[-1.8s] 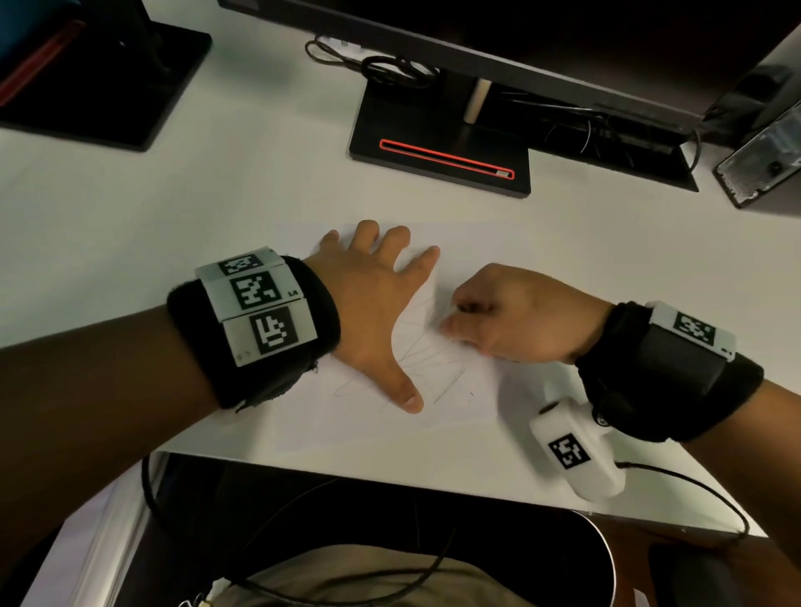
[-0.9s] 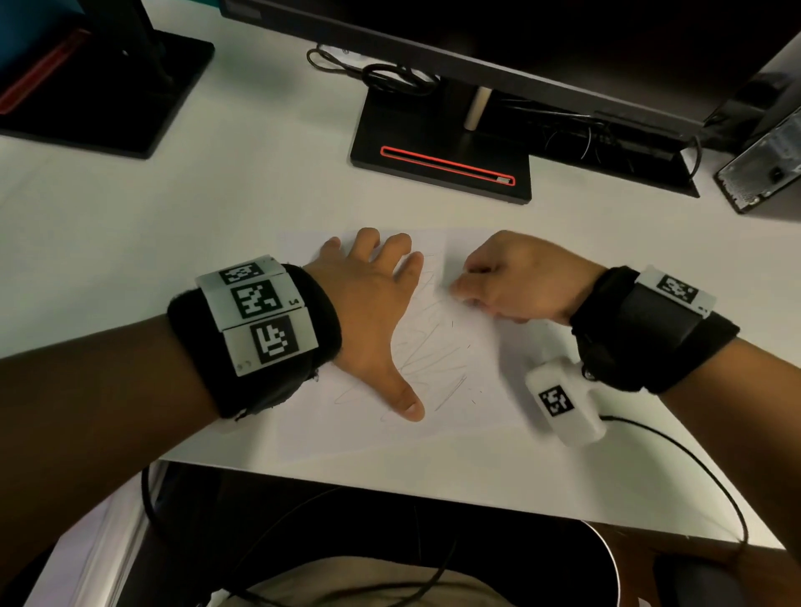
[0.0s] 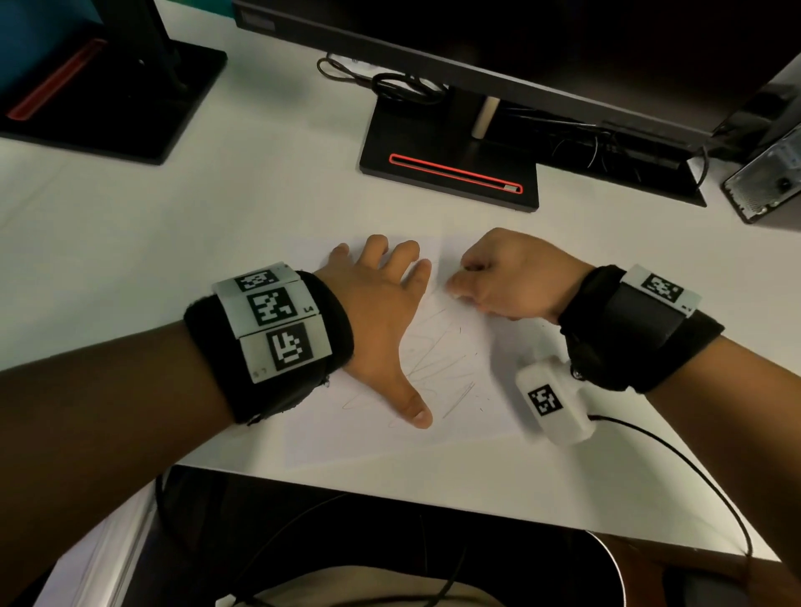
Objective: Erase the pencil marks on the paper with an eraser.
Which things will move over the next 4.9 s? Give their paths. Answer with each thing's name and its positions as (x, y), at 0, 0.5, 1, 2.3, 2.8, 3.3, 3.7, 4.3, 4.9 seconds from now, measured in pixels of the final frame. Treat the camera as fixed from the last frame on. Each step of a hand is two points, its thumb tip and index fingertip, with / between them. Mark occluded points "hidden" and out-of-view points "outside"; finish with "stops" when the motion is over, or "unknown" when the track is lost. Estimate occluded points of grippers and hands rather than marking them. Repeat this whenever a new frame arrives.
small white eraser: (448, 288) (480, 295) (488, 376) (593, 326) (591, 254) (612, 252) (526, 234) (596, 238) hidden
left hand: (428, 422)/(423, 264) (426, 421)/(424, 261) (430, 377)/(423, 264) (409, 303)/(413, 259) (370, 284)/(409, 253) (374, 284)/(416, 220) (372, 278)/(397, 216) (441, 342)/(413, 267) (442, 361)/(415, 263)
right hand: (448, 280)/(476, 306) (481, 290)/(510, 315) (476, 378)/(471, 395) (568, 304)/(553, 303) (585, 251)/(580, 262) (609, 248)/(593, 248) (522, 231)/(512, 235) (590, 235)/(583, 240) (512, 248)/(528, 267)

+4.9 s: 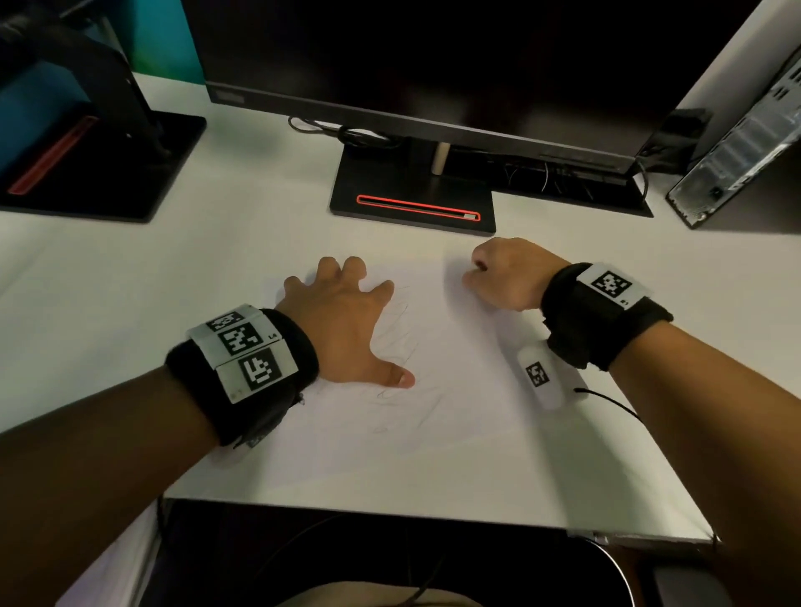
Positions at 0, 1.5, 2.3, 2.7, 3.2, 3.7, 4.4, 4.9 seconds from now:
small white eraser: hidden hidden (447, 354) (461, 353) (461, 343) (442, 343) (431, 375) (437, 387)
left hand: (412, 379)/(384, 291) (411, 380)/(384, 293) (412, 380)/(386, 289) (412, 379)/(384, 289) (412, 379)/(384, 290) (409, 408)/(385, 285) stops
right hand: (471, 271)/(486, 287) (472, 305)/(497, 315) (453, 360)/(433, 360) (463, 364)/(446, 345) (462, 351)/(459, 358) (440, 349)/(444, 356) (432, 379)/(432, 388) (440, 392)/(444, 399)

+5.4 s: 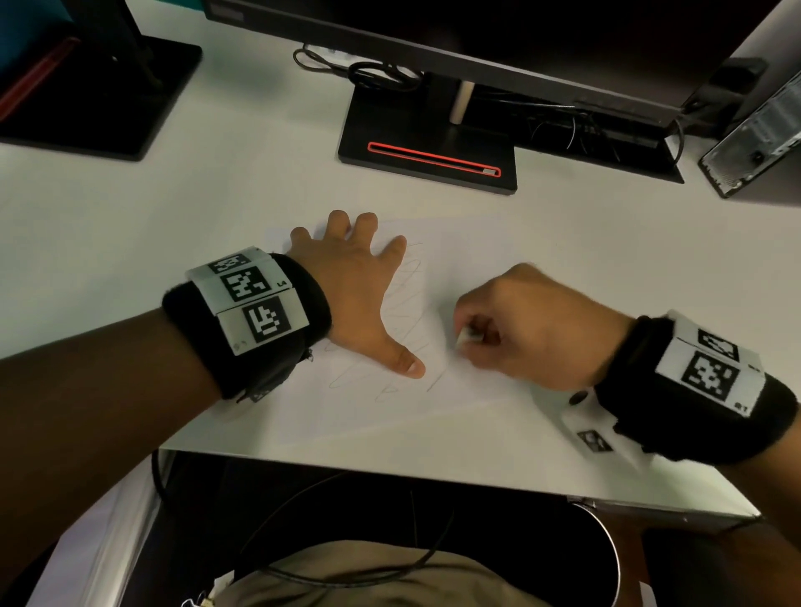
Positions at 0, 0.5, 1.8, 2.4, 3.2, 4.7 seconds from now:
small white eraser: (466, 337) (482, 326) (447, 352) (451, 341) (441, 331) (433, 290)
right hand: (469, 343)/(472, 349) (481, 333)/(489, 342) (444, 358)/(453, 366) (448, 345)/(463, 354) (436, 334)/(464, 338) (428, 295)/(458, 302)

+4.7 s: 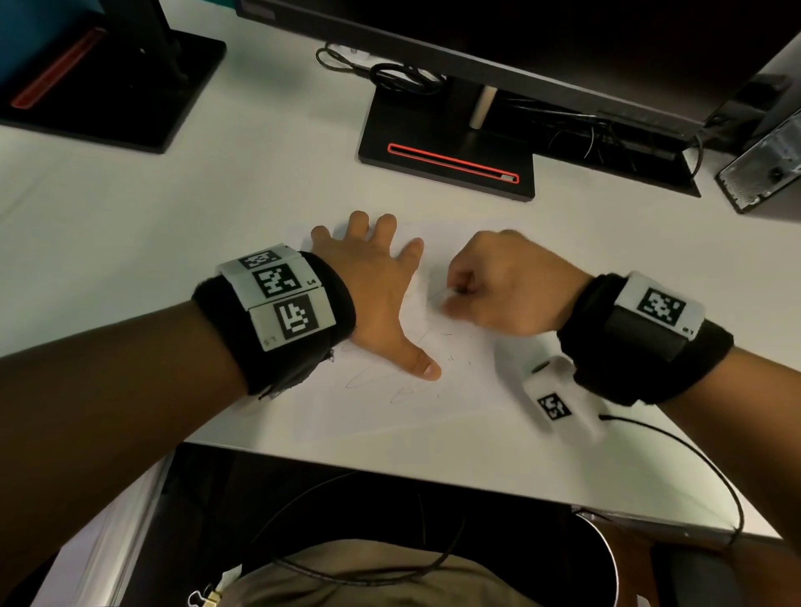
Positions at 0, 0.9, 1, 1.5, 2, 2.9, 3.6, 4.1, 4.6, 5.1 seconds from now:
small white eraser: (451, 294) (445, 285) (449, 275) (437, 285) (431, 269) (445, 246) (439, 247) (445, 232) (433, 245) (426, 244)
right hand: (445, 299)/(475, 308) (442, 288)/(476, 295) (445, 277)/(478, 287) (438, 289)/(470, 294) (435, 271)/(462, 278) (446, 254)/(463, 258) (439, 254)/(454, 258) (443, 237)/(463, 241) (433, 253)/(449, 255) (426, 250)/(443, 253)

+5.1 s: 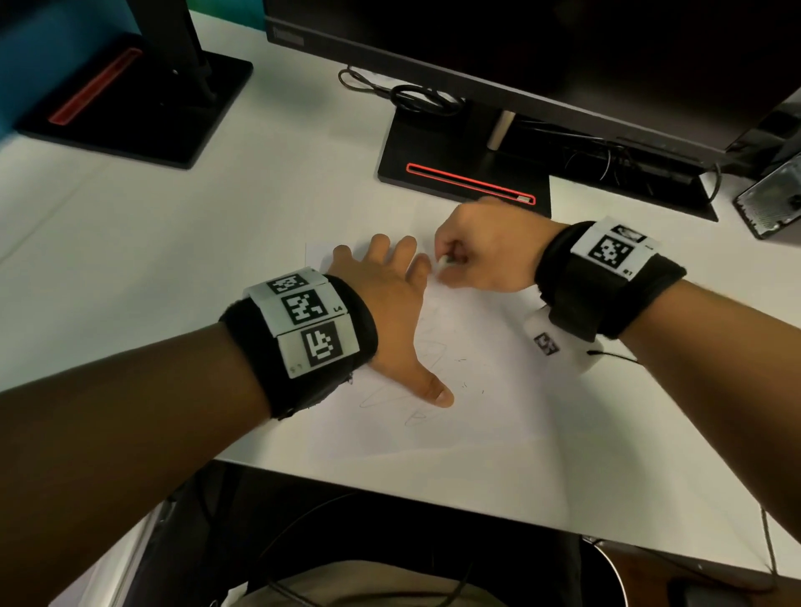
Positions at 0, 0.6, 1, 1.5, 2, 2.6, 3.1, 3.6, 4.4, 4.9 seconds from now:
small white eraser: (442, 264) (486, 245) (499, 243) (536, 342) (610, 319) (633, 306) (588, 261) (574, 241) (488, 325) (486, 294)
white paper sheet with pencil scribbles: (429, 347) (429, 347) (429, 347) (442, 347) (446, 342) (438, 343) (428, 353) (429, 352) stops
left hand: (451, 399)/(420, 262) (450, 398)/(420, 259) (430, 392)/(411, 266) (425, 350)/(427, 258) (397, 369)/(425, 261) (391, 384)/(400, 287) (393, 397)/(405, 281) (386, 398)/(423, 279) (436, 429)/(437, 283) (437, 430)/(435, 281)
right hand: (442, 270)/(458, 273) (481, 255)/(494, 262) (493, 243)/(473, 249) (531, 339)/(501, 337) (591, 312)/(574, 309) (621, 296)/(605, 291) (584, 261)/(557, 257) (572, 238)/(563, 237) (482, 324)/(502, 335) (477, 295)/(497, 317)

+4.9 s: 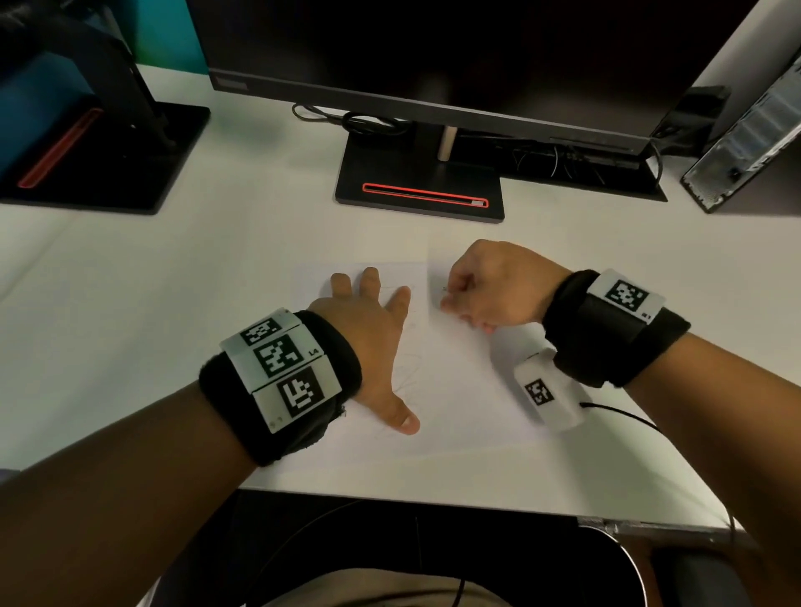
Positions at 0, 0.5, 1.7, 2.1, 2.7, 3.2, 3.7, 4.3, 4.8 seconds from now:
small white eraser: (446, 297) (437, 286) (413, 294) (419, 281) (413, 277) (419, 287) (407, 288) (391, 292) (409, 274)
left hand: (410, 431)/(399, 290) (413, 429)/(392, 287) (414, 427)/(389, 290) (414, 427)/(386, 292) (414, 425)/(387, 284) (399, 370)/(382, 301) (376, 362)/(369, 288) (378, 373)/(368, 289) (377, 372)/(366, 287)
right hand: (437, 299)/(458, 317) (432, 288)/(450, 308) (413, 294)/(433, 310) (416, 280)/(433, 296) (408, 277)/(424, 292) (414, 294)/(415, 291) (408, 293)/(409, 298) (392, 291)/(410, 298) (412, 276)/(429, 280)

